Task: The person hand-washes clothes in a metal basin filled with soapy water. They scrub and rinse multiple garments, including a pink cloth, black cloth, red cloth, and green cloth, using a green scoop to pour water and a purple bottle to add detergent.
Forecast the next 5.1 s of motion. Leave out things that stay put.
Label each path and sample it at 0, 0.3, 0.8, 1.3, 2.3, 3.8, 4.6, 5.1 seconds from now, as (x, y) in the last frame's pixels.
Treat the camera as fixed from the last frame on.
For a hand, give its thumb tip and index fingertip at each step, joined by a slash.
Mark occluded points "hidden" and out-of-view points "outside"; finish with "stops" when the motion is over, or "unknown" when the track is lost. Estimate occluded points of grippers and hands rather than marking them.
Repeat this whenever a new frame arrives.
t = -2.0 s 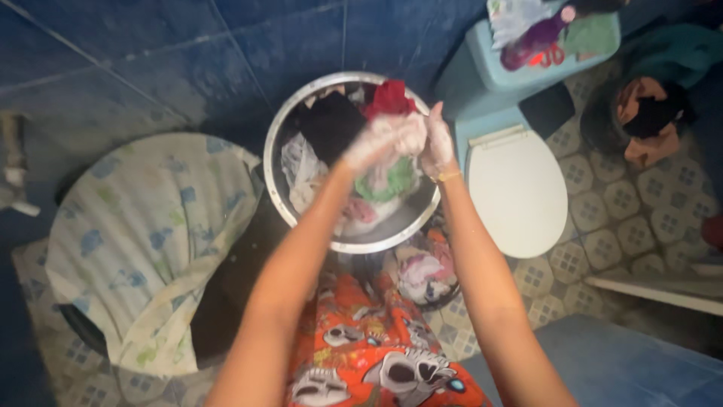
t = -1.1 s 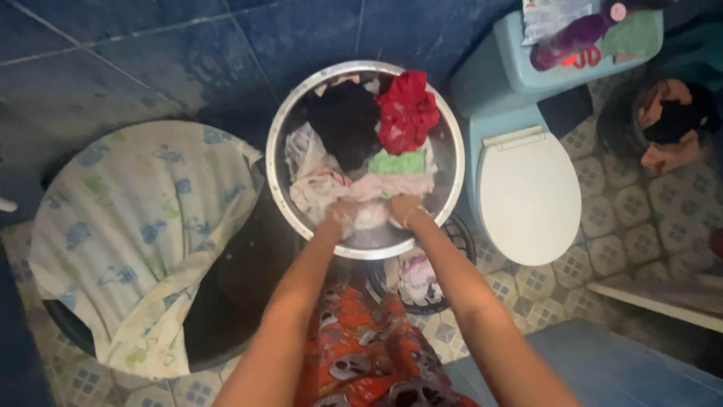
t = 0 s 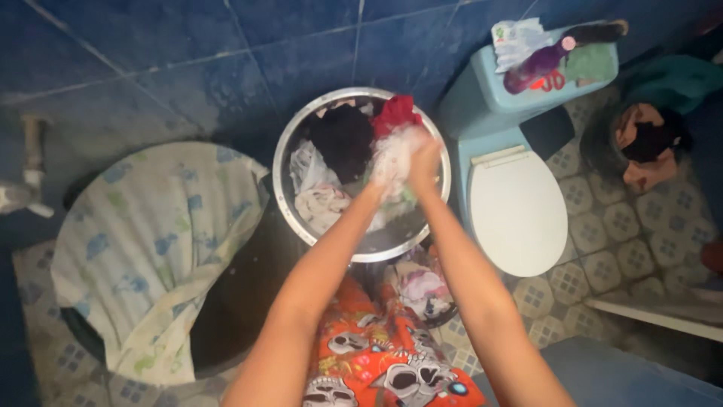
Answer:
pale pink cloth: (400, 153) (400, 161) (387, 161) (387, 160) (415, 150) (407, 158) (405, 151) (386, 150)
left hand: (399, 145)/(408, 136) (404, 145)/(414, 143) (369, 133)/(399, 135) (388, 137)/(408, 139) (399, 135)/(407, 134) (406, 157)/(401, 159) (397, 120)/(408, 136) (390, 128)/(408, 135)
right hand: (392, 148)/(388, 146) (429, 125)/(413, 141) (388, 145)/(391, 146) (391, 145)/(393, 146) (432, 135)/(429, 140) (455, 117)/(447, 134) (407, 148)/(405, 151) (387, 135)/(394, 134)

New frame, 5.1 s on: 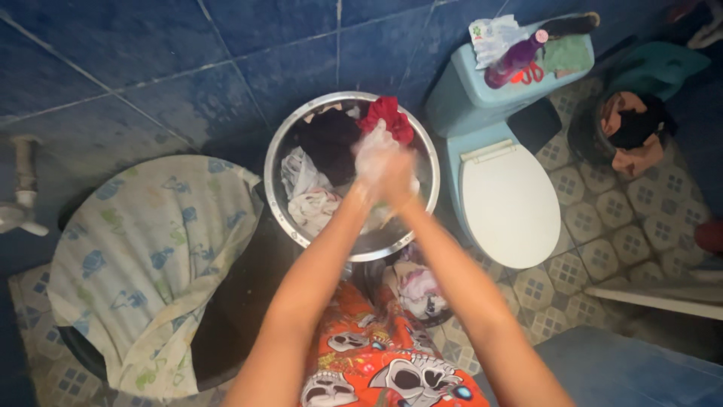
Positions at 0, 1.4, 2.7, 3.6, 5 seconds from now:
pale pink cloth: (378, 153) (394, 155) (399, 143) (384, 167) (400, 150)
left hand: (381, 130)/(399, 136) (391, 133)/(402, 141) (369, 142)/(394, 129) (386, 141)/(407, 138) (394, 128)/(399, 131)
right hand: (378, 138)/(385, 137) (410, 130)/(403, 126) (434, 104)/(432, 111) (399, 134)/(397, 129) (428, 133)/(422, 135)

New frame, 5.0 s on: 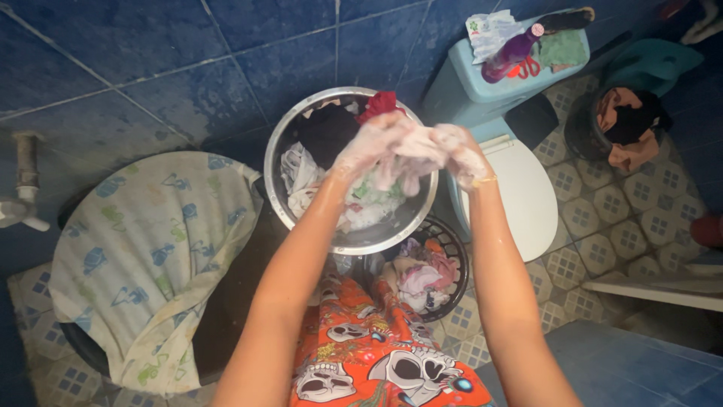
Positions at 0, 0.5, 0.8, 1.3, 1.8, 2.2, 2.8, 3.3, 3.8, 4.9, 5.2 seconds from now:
pale pink cloth: (411, 150) (402, 138) (398, 137) (388, 152) (410, 148) (408, 154) (395, 155) (401, 120) (395, 148) (394, 138) (390, 132)
left hand: (406, 128)/(411, 131) (410, 127)/(417, 134) (408, 124)/(417, 138) (400, 124)/(408, 138) (411, 130)/(405, 143) (404, 116)/(414, 123) (413, 134)/(422, 133) (364, 98)/(382, 100) (406, 128)/(409, 126) (415, 117)/(412, 111) (393, 96)/(399, 98)
right hand: (441, 134)/(435, 135) (415, 123)/(409, 120) (417, 123)/(408, 120) (397, 138)/(392, 141) (434, 113)/(408, 129) (422, 120)/(426, 142) (402, 131)/(401, 133) (451, 136)/(432, 129) (423, 141)/(421, 127) (419, 113)/(397, 110) (394, 114)/(388, 108)

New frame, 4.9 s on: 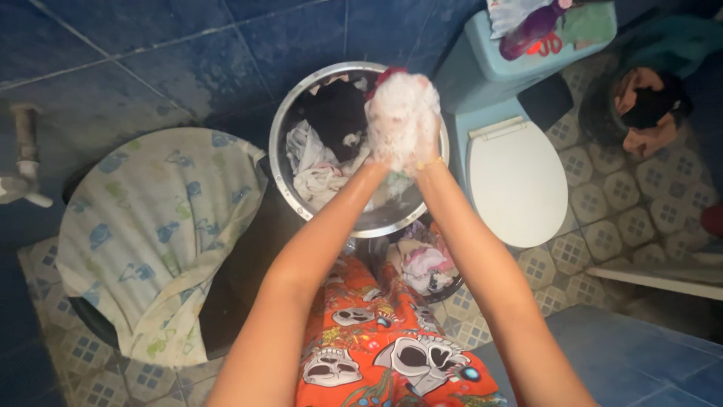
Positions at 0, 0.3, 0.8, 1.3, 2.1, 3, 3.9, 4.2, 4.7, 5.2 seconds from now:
pale pink cloth: (402, 116) (397, 110) (412, 118) (391, 172) (411, 124) (362, 202) stops
light green cloth: (394, 167) (394, 167) (394, 167) (416, 125) (432, 94) (402, 193) (393, 181) (393, 181) (393, 181) (393, 162)
left hand: (424, 94)/(420, 87) (400, 71)/(405, 73) (397, 63)/(415, 68) (388, 147)/(389, 139) (418, 108)/(428, 105) (403, 132)/(401, 129) (173, 210)/(170, 207) (179, 245)/(178, 239) (242, 189)/(243, 186) (332, 147)/(317, 145)
right hand: (426, 89)/(403, 86) (400, 90)/(393, 85) (427, 90)/(409, 93) (400, 170)/(413, 148) (424, 120)/(440, 102) (386, 134)/(385, 119) (255, 192)/(249, 193) (195, 236)/(192, 233) (254, 184)/(257, 183) (424, 155)/(433, 150)

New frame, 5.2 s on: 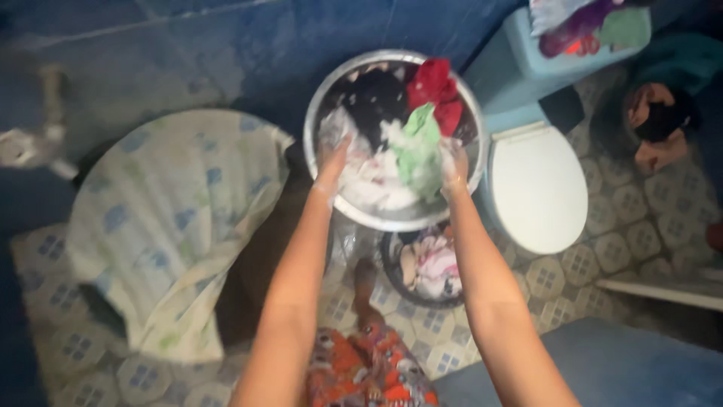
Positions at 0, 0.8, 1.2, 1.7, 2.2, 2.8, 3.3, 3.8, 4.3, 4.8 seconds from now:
light green cloth: (418, 150) (457, 100) (426, 149) (426, 178) (508, 106) stops
bunch of white and grey clothes: (348, 153) (383, 95) (369, 125) (390, 75) stops
cream sheet with blue print: (172, 215) (172, 215) (172, 215) (172, 215) (172, 215) (172, 215) (192, 171) (162, 216) stops
lime green plastic scoop: hidden hidden hidden hidden hidden hidden (298, 175) (269, 174) (277, 196) (280, 209)
left hand: (349, 135)/(329, 133) (400, 87)/(380, 80) (377, 172)/(374, 163) (391, 202)/(385, 191) (418, 152)/(408, 133) (307, 237)/(304, 240) (185, 229)/(163, 204) (269, 215)/(272, 217) (256, 200)/(250, 203) (251, 205)/(244, 198)
right hand: (440, 144)/(447, 140) (453, 103)/(450, 94) (428, 169)/(434, 160) (414, 211)/(420, 205) (413, 161)/(419, 156) (325, 207)/(320, 210) (305, 203)/(287, 175) (291, 187)/(287, 181) (271, 175)/(275, 170) (281, 188)/(289, 184)

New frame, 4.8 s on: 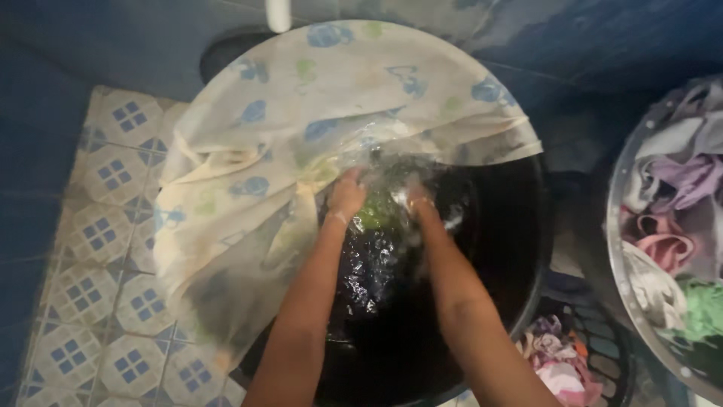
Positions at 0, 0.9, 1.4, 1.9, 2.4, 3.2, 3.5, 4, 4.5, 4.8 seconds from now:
cream sheet with blue print: (311, 130) (326, 127) (361, 135) stops
lime green plastic scoop: (378, 206) (405, 223) (387, 248) (398, 244) (472, 203) outside outside outside (543, 134) (470, 151)
left hand: (364, 183)/(360, 168) (359, 188)/(355, 172) (359, 220)/(360, 207) (359, 205)/(357, 198) (409, 167)/(418, 163) (587, 246)/(596, 213) (574, 247)/(577, 212) (583, 238)/(570, 211) (489, 72)/(494, 75) (580, 169)/(583, 167)
right hand: (394, 187)/(402, 188) (380, 235)/(386, 232) (409, 250)/(414, 248) (425, 239)/(427, 234) (511, 222)/(506, 208) outside outside outside (508, 170)/(515, 156) (567, 211)/(563, 210)

